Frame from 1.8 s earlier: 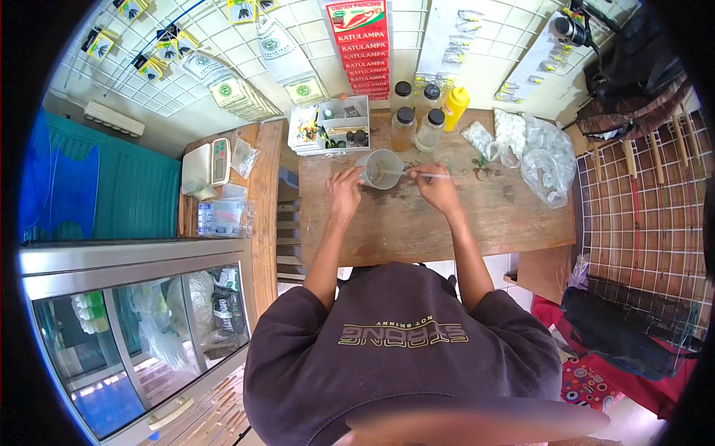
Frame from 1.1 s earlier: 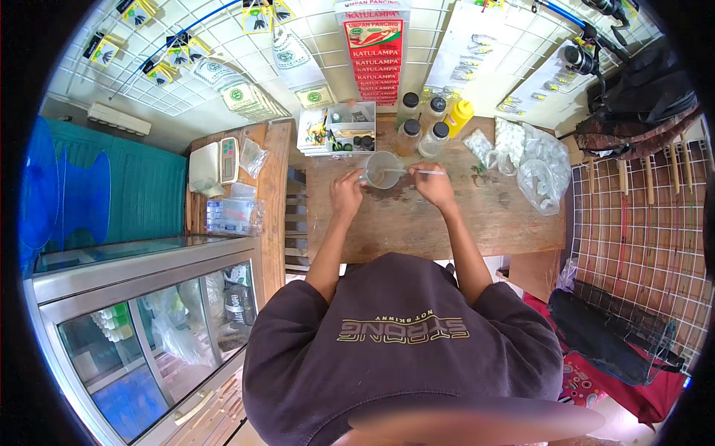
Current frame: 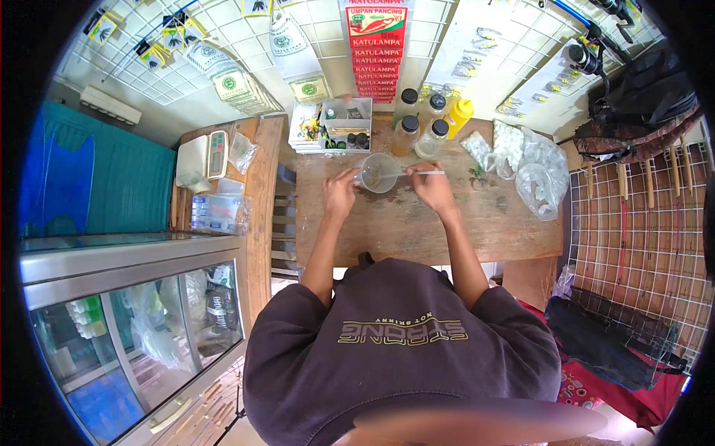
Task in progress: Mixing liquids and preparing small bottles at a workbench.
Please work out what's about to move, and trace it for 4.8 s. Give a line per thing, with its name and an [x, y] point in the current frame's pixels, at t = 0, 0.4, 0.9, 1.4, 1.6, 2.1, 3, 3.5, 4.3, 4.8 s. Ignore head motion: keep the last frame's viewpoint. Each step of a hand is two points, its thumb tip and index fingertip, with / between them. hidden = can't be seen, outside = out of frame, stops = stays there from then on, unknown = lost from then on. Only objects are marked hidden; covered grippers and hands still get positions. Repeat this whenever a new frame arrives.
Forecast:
thin translucent stirring rod: [412, 174] [413, 183] [410, 193] [414, 190] [411, 189] [406, 194] [412, 183] [409, 187] [409, 184] [416, 184]
right hand: [413, 177]/[408, 177] [411, 187]/[408, 186] [410, 195]/[408, 193] [411, 194]/[409, 190] [413, 193]/[409, 188] [408, 200]/[402, 197] [410, 187]/[407, 185] [411, 187]/[406, 187] [414, 180]/[411, 179] [416, 185]/[411, 183]

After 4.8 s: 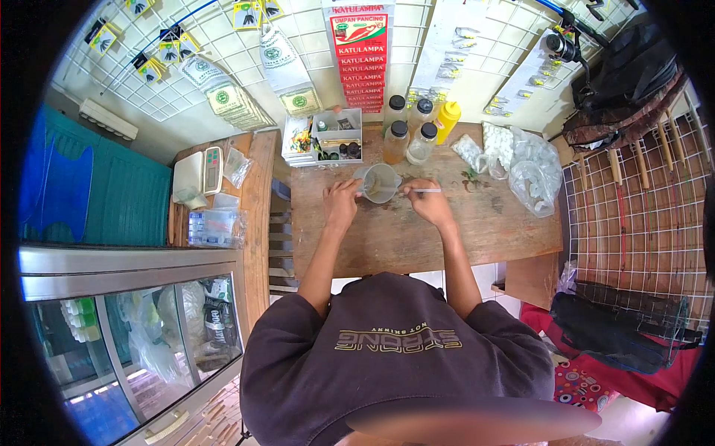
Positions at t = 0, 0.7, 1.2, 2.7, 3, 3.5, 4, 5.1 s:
thin translucent stirring rod: [410, 190] [414, 188] [412, 189] [370, 139] [359, 134] [333, 141] hidden hidden
left hand: [353, 193]/[361, 180] [355, 192]/[364, 180] [360, 193]/[364, 181] [321, 169]/[322, 157] [325, 167]/[327, 156] [328, 166]/[330, 155] [350, 184]/[353, 175] [482, 195]/[484, 190]
right hand: [410, 191]/[405, 189] [411, 192]/[406, 190] [410, 189]/[407, 187] [365, 144]/[367, 138] [358, 138]/[358, 130] [346, 139]/[346, 118] [382, 174]/[381, 154] [510, 196]/[509, 189]

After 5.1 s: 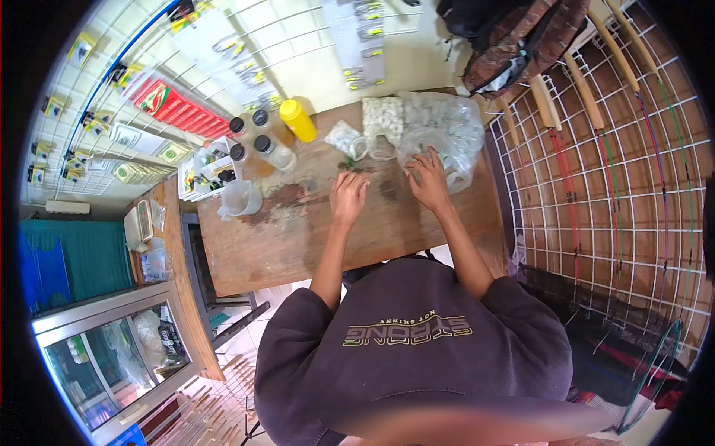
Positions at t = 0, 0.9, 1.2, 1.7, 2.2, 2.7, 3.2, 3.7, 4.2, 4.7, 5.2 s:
clear plastic measuring jug: [240, 198] [240, 198] [240, 198] [240, 198] [240, 198] [245, 196] [264, 190] [276, 194] [276, 198] [252, 204] [240, 210]
small white plastic bottle: hidden hidden [428, 151] [370, 161] [277, 189] [249, 199] [263, 205] stops
left hand: [366, 183]/[367, 178] [415, 165]/[411, 146] [410, 164]/[407, 150] [369, 169]/[363, 155] [279, 197]/[272, 184] [250, 202]/[244, 197] [263, 209]/[262, 203] [266, 211]/[263, 204] stops
right hand: [408, 174]/[407, 167] [420, 154]/[427, 145] [428, 160]/[430, 148] [373, 168]/[372, 152] [286, 197]/[285, 176] [261, 216]/[270, 184] [275, 207]/[291, 174] [296, 209]/[304, 176] [303, 192]/[305, 177] [281, 200]/[277, 181] [263, 201]/[257, 183]

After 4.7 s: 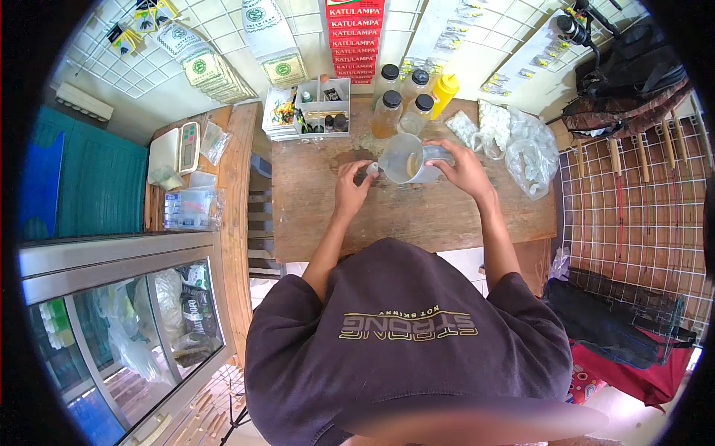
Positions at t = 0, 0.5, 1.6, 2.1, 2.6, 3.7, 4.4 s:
left hand: [375, 175]/[369, 163] [378, 176]/[374, 163] [389, 178]/[383, 164] stops
right hand: [429, 166]/[428, 145] [423, 160]/[420, 139] [420, 154]/[416, 133] [420, 156]/[415, 134] [419, 155]/[413, 133] stops

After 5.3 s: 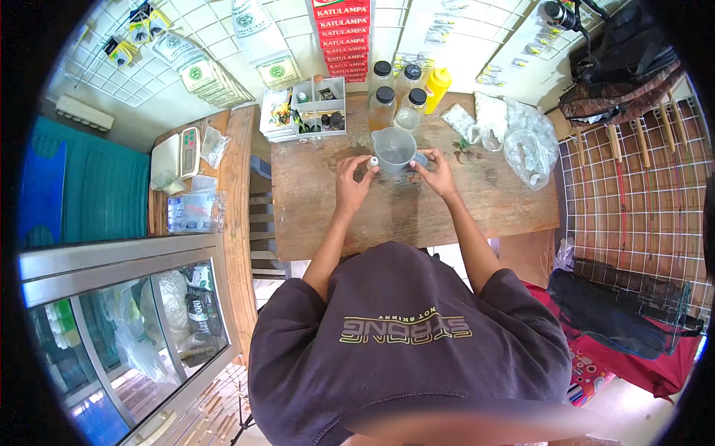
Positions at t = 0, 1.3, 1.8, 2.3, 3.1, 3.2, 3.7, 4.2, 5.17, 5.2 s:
small white plastic bottle: [373, 163] [476, 165] [479, 164] [479, 164] [479, 164] [479, 164] [479, 164] [476, 164] [483, 163] [483, 163]
left hand: [377, 170]/[370, 158] [472, 172]/[469, 159] [453, 153]/[437, 136] [451, 157]/[439, 140] [465, 176]/[459, 162] [464, 181]/[458, 166] [472, 177]/[470, 159] [469, 170]/[468, 159] [476, 170]/[475, 160] [476, 170]/[476, 160]
right hand: [412, 164]/[417, 155] [494, 169]/[495, 159] [474, 151]/[470, 143] [462, 147]/[458, 142] [485, 154]/[491, 149] [483, 157]/[488, 152] [485, 162]/[483, 155] [480, 165]/[478, 158] [488, 162]/[484, 157] [488, 162]/[484, 157]

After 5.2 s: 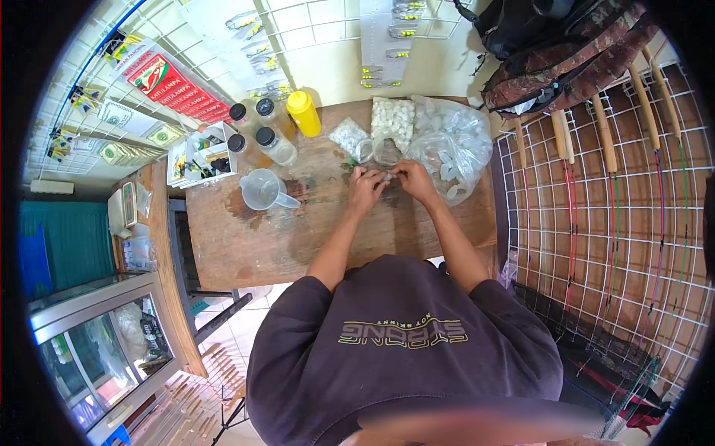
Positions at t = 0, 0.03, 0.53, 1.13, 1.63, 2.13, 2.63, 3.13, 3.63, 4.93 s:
small white plastic bottle: [387, 178] [387, 178] [385, 179] [385, 179] [385, 177] [392, 179] [387, 178] [384, 170] [378, 164] [380, 164]
tiny white dropper tip: [390, 175] [390, 175] [388, 176] [387, 176] [389, 174] [395, 176] [391, 175] [388, 164] [383, 158] [383, 158]
left hand: [386, 184]/[384, 174] [386, 184]/[384, 174] [385, 187]/[383, 175] [385, 186]/[383, 174] [386, 185]/[384, 175] [389, 185]/[390, 176] [388, 186]/[388, 178] [386, 178]/[383, 165] [381, 170]/[376, 158] [382, 171]/[377, 158]
right hand: [398, 175]/[391, 170] [399, 175]/[392, 170] [396, 177]/[390, 172] [395, 177]/[388, 173] [395, 177]/[389, 171] [402, 177]/[397, 174] [399, 176]/[393, 173] [405, 162]/[400, 153] [401, 150]/[401, 140] [391, 162]/[388, 154]

